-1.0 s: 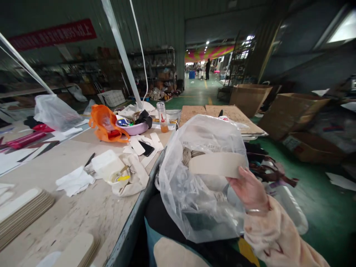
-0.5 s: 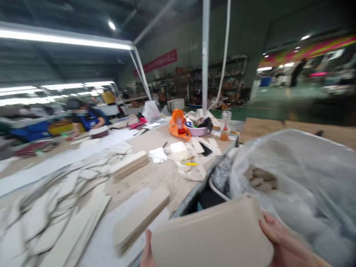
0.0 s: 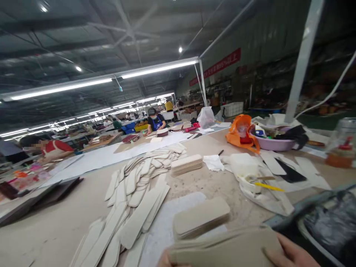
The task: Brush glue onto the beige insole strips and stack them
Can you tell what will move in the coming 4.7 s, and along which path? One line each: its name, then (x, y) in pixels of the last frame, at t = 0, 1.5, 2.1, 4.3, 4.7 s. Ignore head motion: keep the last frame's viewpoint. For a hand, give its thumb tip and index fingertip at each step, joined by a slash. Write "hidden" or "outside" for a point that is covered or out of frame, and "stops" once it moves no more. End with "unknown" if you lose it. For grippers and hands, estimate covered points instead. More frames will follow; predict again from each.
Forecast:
stack of beige insole boards: (222, 251) (200, 210) (201, 211) (198, 214) (198, 214)
yellow-handled glue brush: (267, 187) (267, 187) (267, 187) (271, 177) (269, 181)
left hand: (182, 237)/(185, 227) (174, 214)/(181, 213) (183, 235)/(178, 201) unknown
right hand: (256, 235)/(246, 222) (226, 198)/(213, 193) (225, 218)/(214, 185) (265, 176)/(264, 177) (262, 180)/(261, 180)

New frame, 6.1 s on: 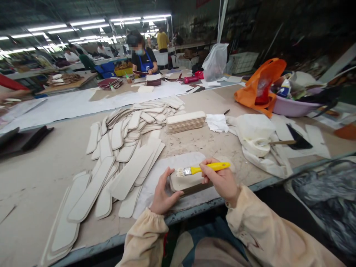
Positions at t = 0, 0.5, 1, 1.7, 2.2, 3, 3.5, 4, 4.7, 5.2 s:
yellow-handled glue brush: (202, 168) (196, 171) (228, 164) (226, 168) (199, 176) (253, 164) (269, 153) (274, 155) (269, 156) (269, 154)
left hand: (182, 192)/(169, 169) (180, 190)/(167, 167) (179, 189)/(166, 166) (179, 189)/(165, 166) (179, 189)/(165, 166) (179, 188)/(165, 166) (179, 190)/(167, 168) (140, 176)/(132, 168) (132, 177)/(128, 171) (123, 176)/(120, 174)
right hand: (202, 165)/(202, 167) (193, 167)/(193, 171) (226, 159)/(225, 163) (225, 163)/(223, 166) (198, 172)/(198, 175) (250, 159)/(250, 163) (279, 149)/(272, 150) (275, 152)/(276, 154) (274, 152)/(270, 155) (275, 152)/(268, 152)

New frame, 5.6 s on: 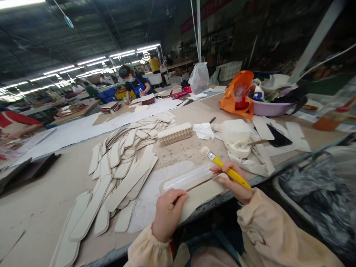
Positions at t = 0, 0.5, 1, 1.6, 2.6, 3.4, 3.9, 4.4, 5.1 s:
yellow-handled glue brush: (225, 168) (219, 160) (209, 156) (208, 158) (218, 161) (218, 162) (218, 162) (220, 161) (221, 148)
cream insole strip: (199, 194) (188, 181) (183, 176) (183, 176) (190, 177) (196, 175) (199, 174) (199, 174) (195, 177)
left hand: (187, 195)/(189, 195) (165, 193)/(164, 193) (163, 183)/(160, 181) (165, 182)/(163, 181) (166, 183)/(163, 181) (183, 186)/(177, 175) (184, 186)/(179, 175) (184, 186)/(180, 174) (184, 177)/(182, 167)
right hand: (219, 178)/(224, 172) (209, 165)/(216, 161) (201, 161)/(206, 158) (201, 164)/(205, 160) (210, 168)/(214, 162) (210, 170)/(213, 162) (210, 170)/(213, 163) (210, 171)/(215, 164) (207, 160)/(219, 152)

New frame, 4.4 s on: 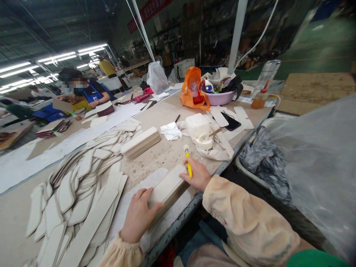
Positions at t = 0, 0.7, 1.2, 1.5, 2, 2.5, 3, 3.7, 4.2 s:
yellow-handled glue brush: (188, 162) (182, 151) (175, 139) (181, 144) (182, 151) (186, 148) (186, 146) (189, 145) (188, 148)
cream insole strip: (166, 187) (160, 196) (169, 179) (178, 182) (185, 187) (185, 177) (185, 181) (187, 184) (187, 186)
single beige insole board: (167, 189) (162, 197) (171, 179) (177, 183) (184, 188) (184, 178) (185, 183) (188, 185) (188, 185)
left hand: (159, 202)/(153, 189) (155, 193)/(152, 181) (172, 186)/(171, 177) (176, 180)/(176, 173) (175, 178)/(182, 174) (196, 200)/(197, 196) (194, 203)/(197, 200) (194, 208)/(198, 203) (175, 199)/(195, 198)
right hand: (182, 175)/(184, 166) (172, 168)/(182, 156) (165, 154)/(176, 142) (172, 154)/(180, 147) (173, 156)/(181, 152) (175, 152)/(183, 149) (178, 149)/(185, 147) (179, 149)/(187, 147) (179, 152)/(187, 148)

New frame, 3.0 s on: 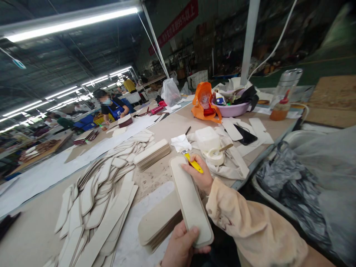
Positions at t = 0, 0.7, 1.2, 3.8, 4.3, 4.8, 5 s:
yellow-handled glue brush: (193, 163) (196, 163) (194, 165) hidden (205, 190) (198, 185) (196, 187)
left hand: (199, 227)/(205, 223) (200, 234)/(205, 227) (180, 219)/(201, 221) unknown

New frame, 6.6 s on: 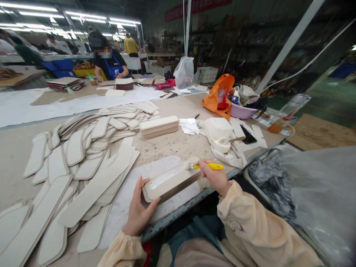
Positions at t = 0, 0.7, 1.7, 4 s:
yellow-handled glue brush: (204, 166) (175, 184) (217, 161) (227, 167)
right hand: (200, 160)/(196, 167) (172, 178)/(167, 186) (214, 157)/(211, 164) (222, 170)/(220, 162)

